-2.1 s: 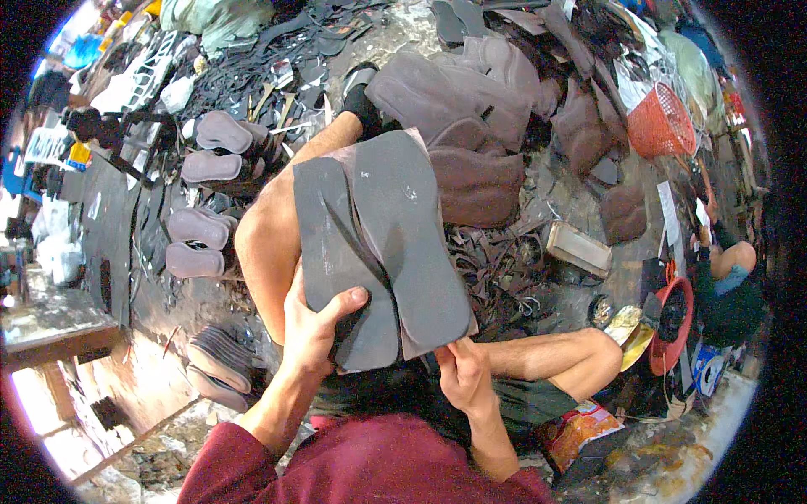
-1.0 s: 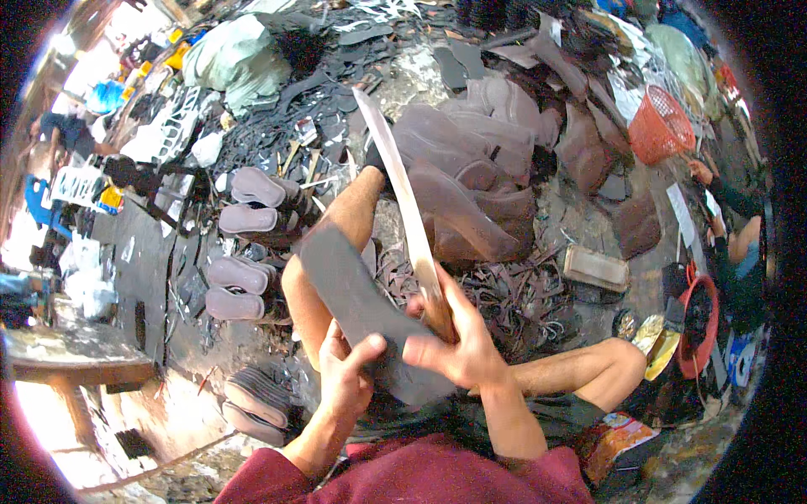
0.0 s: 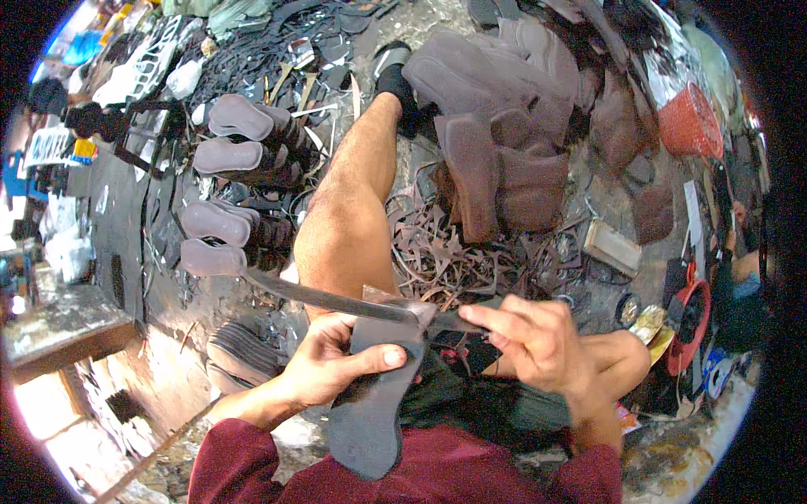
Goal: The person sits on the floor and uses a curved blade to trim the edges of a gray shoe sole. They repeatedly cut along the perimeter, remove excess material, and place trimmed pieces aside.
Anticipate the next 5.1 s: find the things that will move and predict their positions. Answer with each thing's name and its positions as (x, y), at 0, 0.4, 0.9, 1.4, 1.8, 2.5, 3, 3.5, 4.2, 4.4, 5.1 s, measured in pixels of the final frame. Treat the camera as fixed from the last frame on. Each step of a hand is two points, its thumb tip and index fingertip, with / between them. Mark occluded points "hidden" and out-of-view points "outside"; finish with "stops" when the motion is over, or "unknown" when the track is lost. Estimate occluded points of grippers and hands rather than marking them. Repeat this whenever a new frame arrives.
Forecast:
long curved knife: (372, 310) (533, 312) (522, 321) (544, 218) (448, 365) (361, 317) (508, 304) (472, 322) (612, 232) (633, 230) (590, 206)
gray and brown shoe sole: (375, 393) (385, 391) (435, 244) (405, 293) (384, 387) (402, 384) (318, 235) (352, 247) (468, 380) (475, 336) (222, 157)
left hand: (401, 357)/(406, 338) (341, 325)/(404, 307) (464, 263)/(466, 237) (442, 338)/(431, 295) (366, 320)/(378, 289) (424, 371)/(427, 341) (362, 265)/(347, 227) (398, 280)/(395, 249) (478, 343)/(498, 331) (446, 287)/(428, 235) (216, 169)/(203, 181)
right hand: (491, 337)/(468, 310) (532, 330)/(515, 278) (549, 396)/(552, 371) (483, 390)/(519, 315) (504, 401)/(501, 383) (482, 329)/(448, 299) (541, 377)/(543, 344) (524, 388)/(527, 364) (526, 364)/(536, 305) (520, 329)/(537, 271) (552, 241)/(554, 233)

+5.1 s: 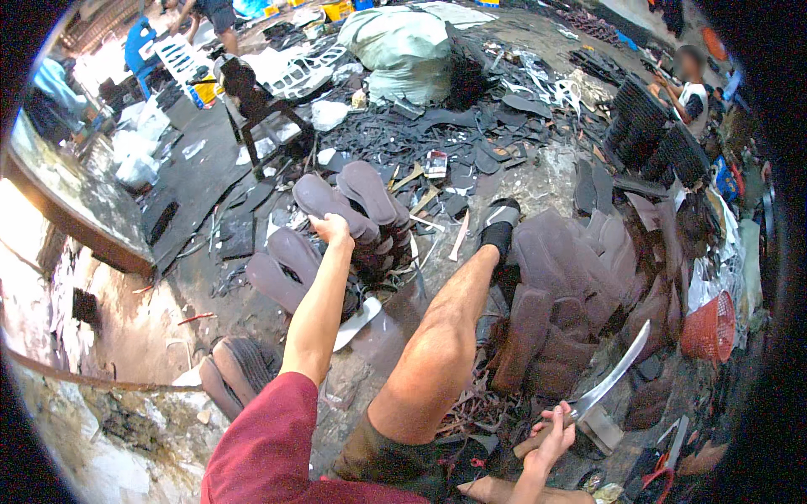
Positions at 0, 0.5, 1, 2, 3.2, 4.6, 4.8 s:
long curved knife: (599, 388) (539, 368) (565, 399) (435, 391) (492, 437) (429, 426) (441, 423)
gray and brown shoe sole: (333, 208) (354, 199) stops
gray and brown shoe sole: (525, 338) (522, 329) (467, 431) (438, 454) (499, 402) (446, 466) (450, 471)
left hand: (326, 215)/(306, 216) (370, 246)/(360, 229) (472, 390)/(474, 357) (430, 433)/(436, 416) (495, 409)/(489, 394) (442, 440)/(446, 428) (452, 463)/(456, 449)
right hand: (559, 406)/(562, 401) (518, 363)/(539, 367) (540, 471)/(555, 452) (511, 445)/(504, 420) outside/(509, 492) (487, 483)/(496, 458) (506, 454)/(510, 416)

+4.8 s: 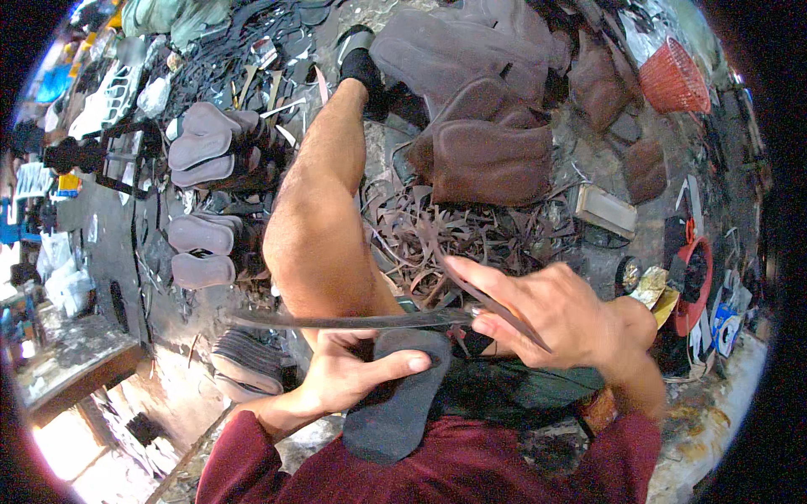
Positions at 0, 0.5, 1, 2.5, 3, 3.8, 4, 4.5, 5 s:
long curved knife: (372, 323) (507, 224) (465, 297) (525, 163) outside (239, 107) (410, 68) (550, 187) (672, 172)
gray and brown shoe sole: (202, 150) (202, 150) (202, 150) (202, 150) (202, 150) (205, 167) (196, 164) stops
gray and brown shoe sole: (396, 394) (225, 286) (416, 325) (156, 253) outside (193, 123) (202, 128) stops
gray and brown shoe sole: (492, 142) (492, 142) (492, 142) (492, 142) (492, 142) (492, 142) (492, 142) (492, 142) (428, 129)
gray and brown shoe sole: (490, 181) (490, 181) (490, 181) (490, 181) (490, 181) (490, 181) (490, 181) (490, 181) (490, 118)
left hand: (422, 361)/(424, 336) (308, 240)/(275, 204) (412, 283)/(417, 248) (340, 286)/(274, 196) (221, 67)/(195, 84) (198, 175)/(192, 202) (186, 189)/(171, 190) (417, 237)/(403, 204) (440, 207)/(420, 180)
right hand: (486, 318)/(459, 267) (537, 319)/(540, 279) (517, 359)/(522, 332) (493, 237)/(505, 232) (310, 43)/(328, 12) (241, 122)/(240, 106) (394, 80)/(399, 70) (521, 168)/(547, 177) (611, 228)/(604, 219)

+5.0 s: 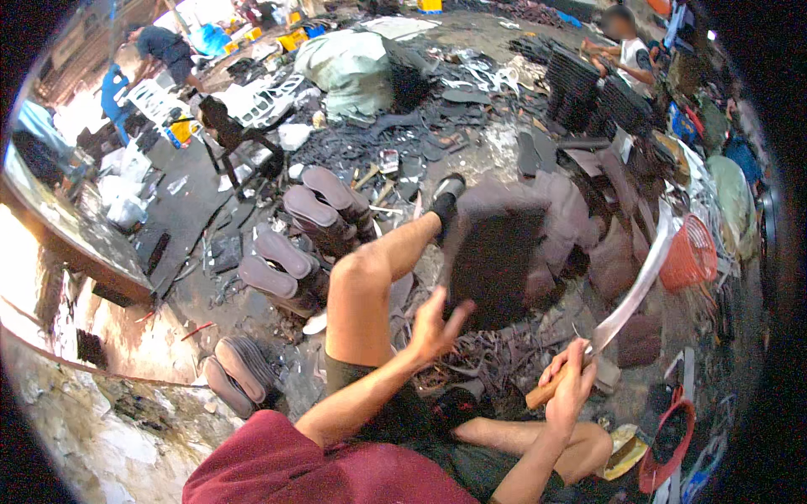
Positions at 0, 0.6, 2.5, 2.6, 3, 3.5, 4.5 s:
long curved knife: (627, 306) (462, 395) (427, 400) (427, 405) (413, 386) (530, 328) (431, 326)
gray and brown shoe sole: (474, 262) (414, 294) (378, 392) (380, 393) (406, 413) (420, 356) (414, 309)
gray and brown shoe sole: (514, 265) (472, 285) stops
left hand: (463, 307)/(457, 288) (423, 296)/(422, 289) (389, 351)/(400, 351) (389, 358)/(400, 356) (415, 404)/(421, 391) (406, 313)/(411, 316) (423, 361)/(420, 340)
right hand: (572, 343)/(570, 341) (481, 450)/(486, 431) (466, 436)/(466, 418) (466, 444)/(466, 427) (491, 425)/(485, 396) (527, 371)/(526, 343) (469, 392)/(471, 368)

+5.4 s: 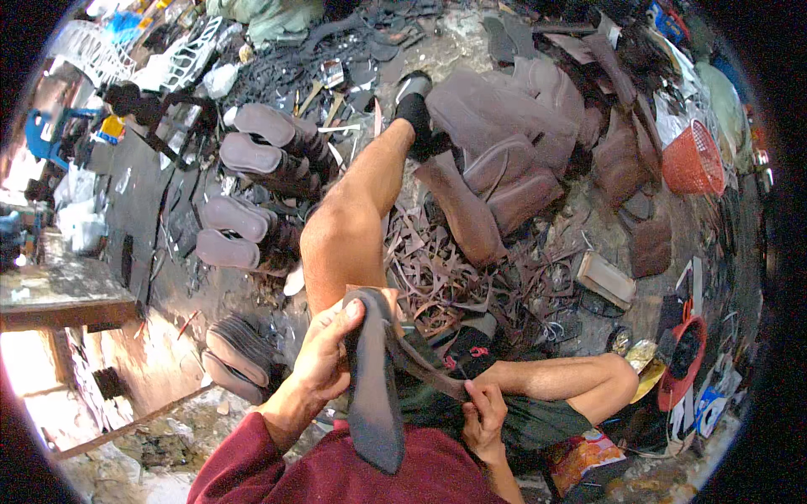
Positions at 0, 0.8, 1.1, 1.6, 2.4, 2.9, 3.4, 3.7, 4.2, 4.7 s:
long curved knife: (422, 369) (375, 315) (480, 219) (449, 320) (534, 219) (564, 176) (563, 230) (479, 342) (430, 281) (404, 329)
gray and brown shoe sole: (373, 381) (403, 392) (403, 236) (405, 263) (222, 213) (233, 218) stops
gray and brown shoe sole: (462, 209) (462, 209) (462, 209) (462, 209) (462, 209) (483, 205) (428, 280) (394, 317) (403, 312) (374, 371)
left hand: (353, 299)/(374, 301) (410, 355)/(431, 333) (445, 282)/(435, 250) (421, 311)/(424, 309) (254, 199)/(228, 214) (383, 288)/(359, 266) (435, 258)/(439, 249) (398, 287)/(399, 267) (405, 290)/(403, 269) (367, 304)/(385, 293)
right hand: (460, 397)/(462, 378) (480, 328)/(452, 305) (518, 352)/(536, 305) (508, 380)/(520, 344) (554, 240)/(551, 237) (503, 254)/(524, 251) (550, 318)/(562, 296) (528, 396)/(522, 379) (471, 339)/(466, 314) (453, 372)/(452, 348)

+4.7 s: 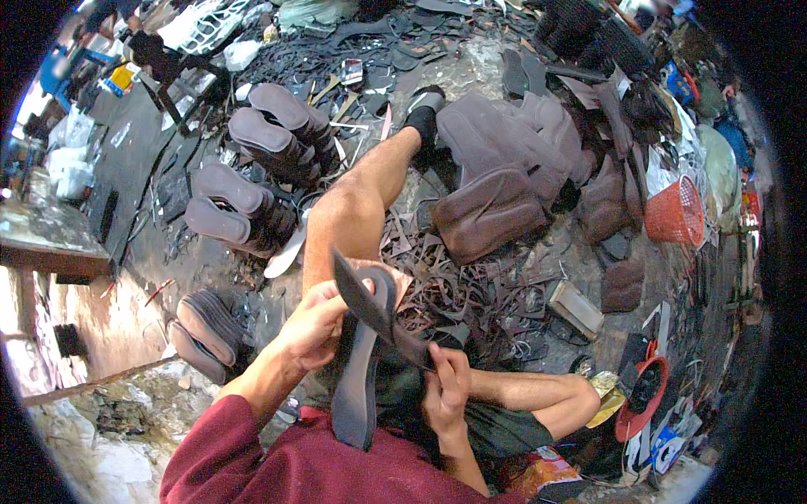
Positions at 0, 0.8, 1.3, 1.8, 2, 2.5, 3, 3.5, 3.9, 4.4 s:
long curved knife: (385, 324) (342, 306) (533, 197) (442, 344) (416, 317) (434, 361) (443, 332) (395, 224) (399, 157) (421, 360)
gray and brown shoe sole: (361, 355) (367, 367) (424, 233) (399, 249) (384, 237) (410, 242) (402, 242) (389, 260) (386, 259) (359, 353)
left hand: (363, 289)/(379, 283) (399, 342)/(400, 326) (432, 289)/(437, 259) (402, 273)/(423, 276) (390, 274)/(412, 276) (427, 252)/(444, 260) (417, 262)/(440, 267) (407, 302)/(408, 288) (413, 342)/(393, 289) (353, 272)/(372, 279)
right hand: (426, 373)/(430, 347) (439, 336)/(421, 304) (525, 337)/(535, 292) (489, 406)/(492, 385) (478, 392)/(481, 368) (467, 416)/(476, 396) (480, 399)/(485, 377) (440, 317)/(442, 293) (443, 235)/(439, 205) (471, 395)/(472, 376)

